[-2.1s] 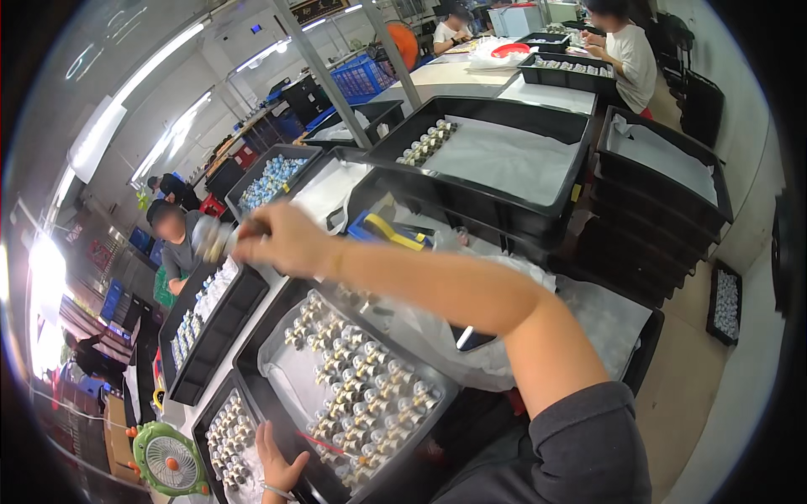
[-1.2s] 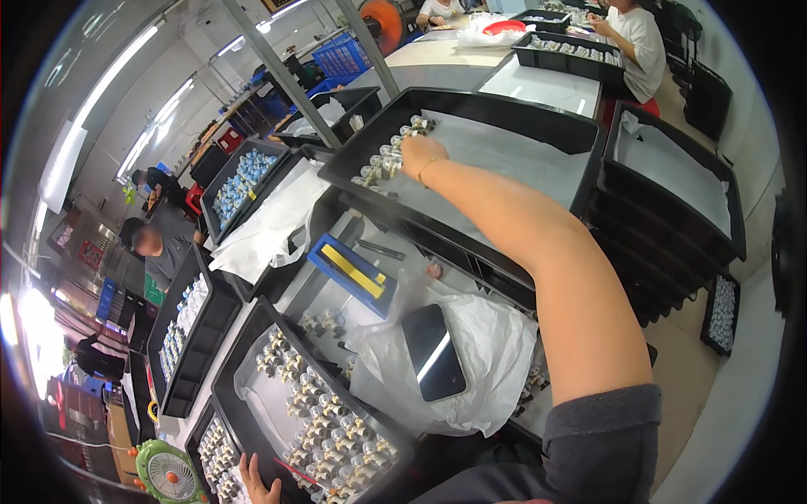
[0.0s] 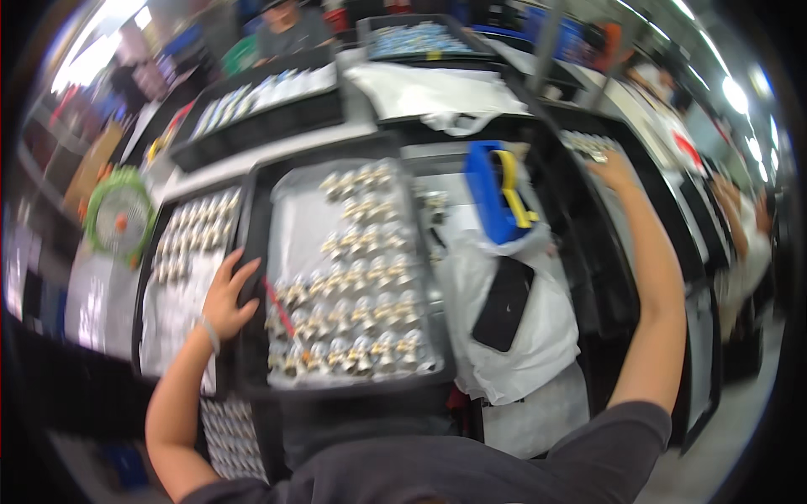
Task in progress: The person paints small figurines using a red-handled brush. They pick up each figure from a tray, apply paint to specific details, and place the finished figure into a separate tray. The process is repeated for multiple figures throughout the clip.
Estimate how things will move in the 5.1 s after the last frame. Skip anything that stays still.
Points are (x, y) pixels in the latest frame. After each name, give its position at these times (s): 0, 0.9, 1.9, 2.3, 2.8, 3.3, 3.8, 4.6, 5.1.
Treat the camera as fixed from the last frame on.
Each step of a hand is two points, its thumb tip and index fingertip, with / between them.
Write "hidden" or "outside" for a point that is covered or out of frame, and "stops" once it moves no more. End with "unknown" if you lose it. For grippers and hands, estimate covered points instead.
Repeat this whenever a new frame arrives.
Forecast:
red-handled paintbrush: (280, 310) (280, 310) (280, 265) (285, 249) (284, 289) (280, 283) (282, 274) (300, 270) (275, 277)
small dark metal tool: hidden (372, 321) (326, 274) (313, 260) (301, 316) (306, 300) (312, 283) (310, 293) (287, 322)
blue-haired figurine: (333, 186) (311, 176) (228, 322) (233, 325) (247, 337) (246, 330) (191, 263) (188, 261) (195, 263)
left hand: (252, 304)/(256, 263) (317, 199)/(320, 164) (246, 346)/(242, 296) (249, 346)/(243, 298) (256, 363)/(261, 312) (256, 360)/(259, 309) (216, 287)/(198, 232) (192, 281)/(197, 244) (186, 282)/(192, 250)
right hand: (588, 165)/(596, 156) (364, 331)/(374, 317) (301, 288)/(309, 294) (298, 274)/(301, 275) (287, 320)/(272, 318) (281, 304)/(280, 305) (291, 289)/(286, 293) (290, 302)/(289, 306) (279, 329)/(284, 324)

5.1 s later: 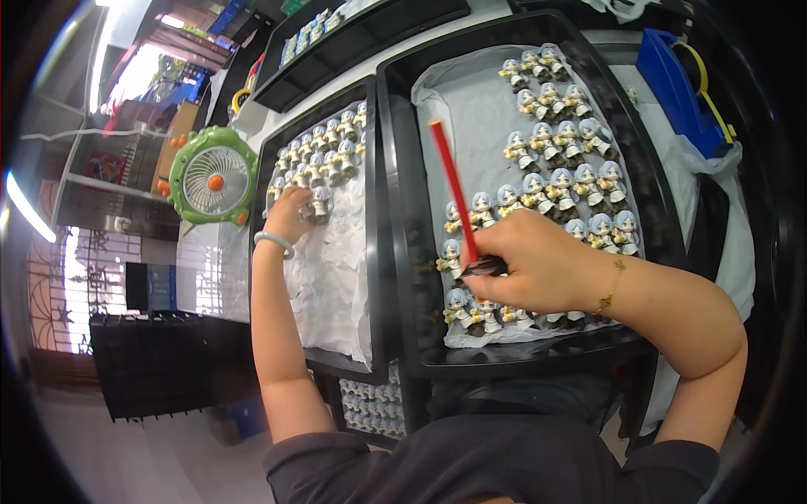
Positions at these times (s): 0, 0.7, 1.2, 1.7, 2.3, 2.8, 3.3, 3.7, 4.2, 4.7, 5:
red-handled paintbrush: (458, 202) (428, 200) (463, 163) (515, 159) (518, 165) (519, 165) (523, 165) (518, 173) (485, 184) (420, 145) (407, 150)
small dark metal tool: (483, 267) (473, 255) (492, 230) (530, 213) (529, 222) (528, 224) (531, 225) (527, 228) (506, 245) (462, 228) (433, 218)
blue-haired figurine: (531, 106) (526, 98) (412, 138) (382, 259) (395, 267) (425, 275) (343, 206) (332, 194) (335, 202) hidden hidden
left hand: (309, 228)/(311, 191) (529, 100)/(520, 89) (386, 128)/(415, 100) (383, 322)/(389, 196) (401, 325)/(380, 219) (427, 305)/(411, 237) (343, 240)/(345, 183) (333, 215)/(328, 176) (328, 226)/(333, 175) (450, 127)/(476, 82) (496, 101)/(494, 56)
right hand: (474, 280)/(477, 269) (466, 271)/(471, 262) (473, 242)/(484, 250) (496, 228)/(503, 239) (498, 237)/(505, 248) (497, 237)/(505, 249) (498, 238)/(506, 251) (496, 242)/(505, 254) (479, 262)/(486, 259) (451, 231)/(460, 225) (443, 236)/(450, 226)

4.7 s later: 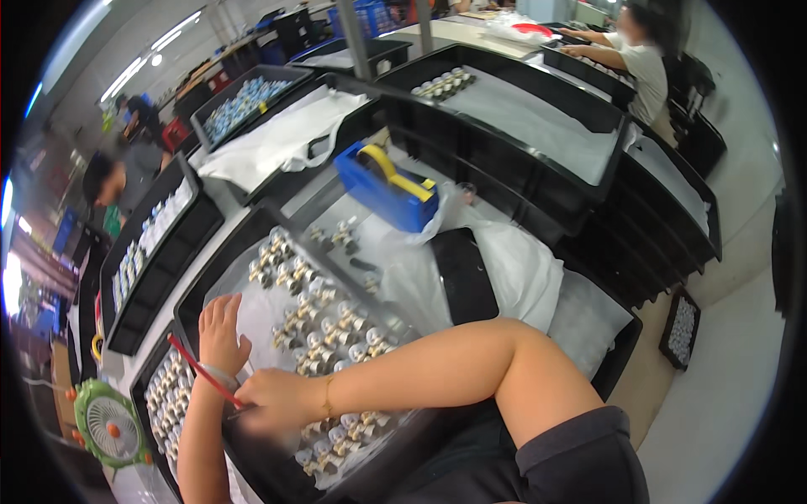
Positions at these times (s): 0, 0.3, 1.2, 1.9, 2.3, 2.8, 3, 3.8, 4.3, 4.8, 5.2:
red-handled paintbrush: (208, 377) (200, 385) (251, 353) (259, 358) (267, 350) (271, 355) (276, 353) (256, 405) (228, 391) (239, 368) (254, 345)
small dark metal tool: (258, 417) (237, 418) (280, 393) (281, 385) (288, 379) (295, 385) (299, 384) (296, 426) (273, 418) (275, 396) (283, 378)
blue-haired figurine: (260, 273) (263, 272) (209, 439) (248, 445) (159, 415) (208, 410) (211, 408) (202, 413) stops
blue-haired figurine: (285, 338) (285, 338) (285, 338) (285, 338) (285, 338) (285, 338) (285, 338) (285, 338) (291, 325) (223, 349) (212, 449)
left hand: (238, 336)/(237, 294) (269, 289)/(254, 250) (241, 460)/(193, 406) (266, 455)/(229, 422) (184, 419)/(151, 393) (227, 421)/(200, 394) (230, 419)/(200, 391) (206, 423)/(175, 393) (294, 330)/(277, 312) (221, 334)/(224, 311) (248, 473)/(197, 418)
right hand: (253, 421)/(260, 413) (248, 427)/(253, 417) (271, 411)/(279, 411) (274, 401)/(286, 405) (282, 397)/(291, 402) (288, 400)/(295, 405) (293, 400)/(301, 404) (294, 441)/(298, 429) (270, 433)/(270, 419) (265, 411)/(270, 406) (272, 393)/(282, 395)

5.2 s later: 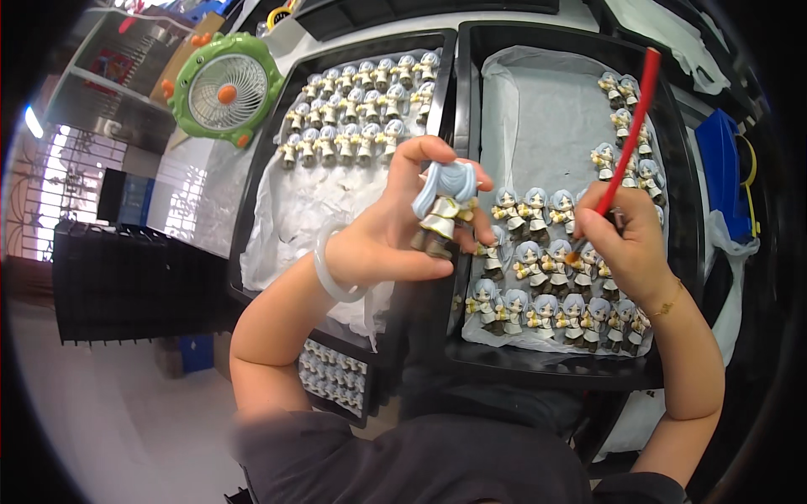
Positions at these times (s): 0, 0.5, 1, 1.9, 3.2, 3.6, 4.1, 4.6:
red-handled paintbrush: (624, 157) (629, 171) (638, 182) (628, 199) (548, 161) (599, 174) (627, 176) hidden
small dark metal tool: (617, 219) (617, 229) (626, 224) (612, 247) (557, 240) (595, 247) (610, 238) hidden
blue-haired figurine: (445, 205) (452, 232) (466, 252) (413, 143) (416, 133) stops
blue-haired figurine: (604, 161) (604, 161) (604, 161) (604, 161) (595, 168) (490, 128) (451, 238) (476, 248)
left hand: (444, 273)/(451, 143) (453, 292)/(459, 165) (471, 291)/(478, 211) (414, 157)/(425, 106) (590, 158)/(588, 139) (465, 129)/(486, 85) (454, 299)/(460, 177) (473, 281)/(490, 200)
right hand: (582, 215)/(583, 227) (581, 227)/(585, 241) (584, 224)/(583, 225) (574, 250)/(575, 252) (543, 250)/(546, 232) (566, 258)/(566, 252) (579, 239)/(583, 244) unknown

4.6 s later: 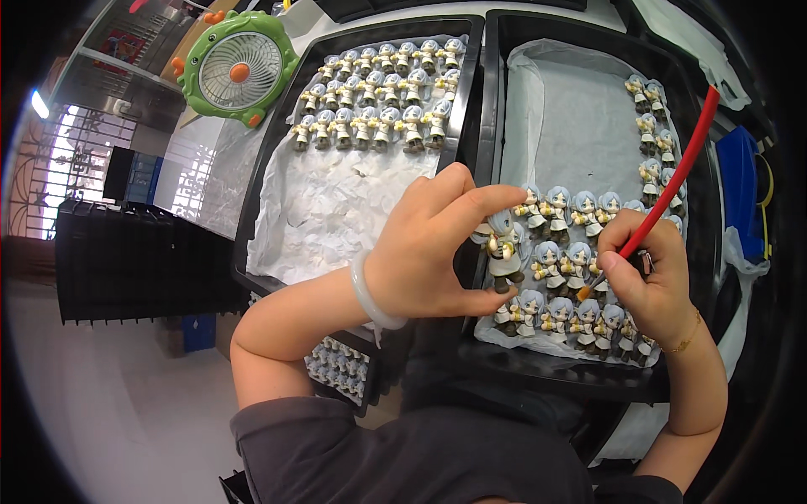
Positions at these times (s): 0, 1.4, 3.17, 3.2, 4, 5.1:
red-handled paintbrush: hidden (637, 200) (616, 210) (617, 211) (633, 212) (529, 206)
small dark metal tool: hidden (620, 269) (610, 284) (611, 285) (618, 284) (559, 298)
blue-haired figurine: (503, 249) (291, 163) stops
blue-haired figurine: (647, 132) (647, 132) (490, 219) (493, 223) (501, 254) (346, 122)
left hand: (492, 282)/(519, 199) (275, 185)/(291, 147) (472, 284)/(506, 152) (472, 284)/(510, 158) (493, 296)/(511, 206) (348, 134)/(368, 86)

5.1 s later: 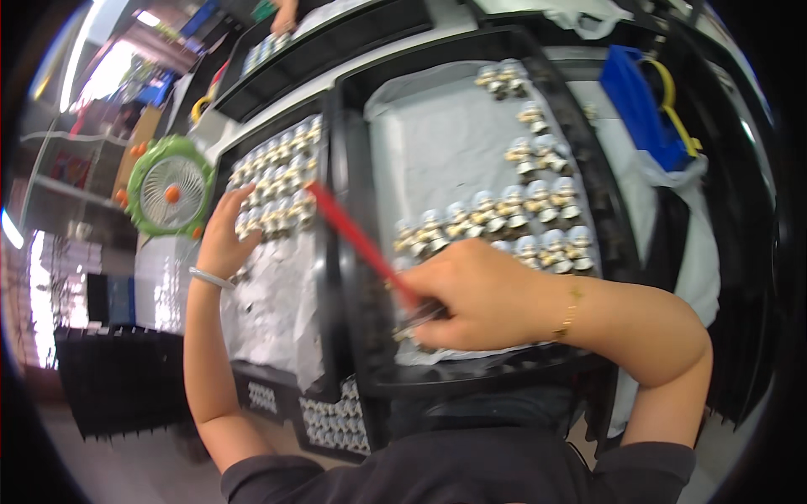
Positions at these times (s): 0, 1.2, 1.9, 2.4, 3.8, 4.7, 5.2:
red-handled paintbrush: (366, 249) (355, 237) (425, 203) (459, 209) (469, 202) (456, 198) (380, 245)
small dark metal tool: (426, 312) (406, 297) (455, 271) (475, 271) (477, 270) (471, 254) (432, 308)
blue-haired figurine: (245, 227) hidden (226, 269) (226, 269) (226, 269) hidden hidden
blue-haired figurine: (490, 81) (323, 229) (315, 268) (322, 293) (349, 312) (220, 246) (239, 260)
left hand: (256, 233)/(256, 189) (329, 275)/(317, 182) (344, 323)/(321, 216) (355, 343)/(332, 242) (378, 348)/(349, 282) (241, 253)/(221, 219) (251, 264)/(249, 215)
right hand: (422, 330)/(425, 306) (410, 316)/(410, 294) (439, 292)/(445, 272) (456, 293)/(456, 277) (454, 283)/(455, 279) (448, 268)/(455, 266) (430, 323)/(428, 304)

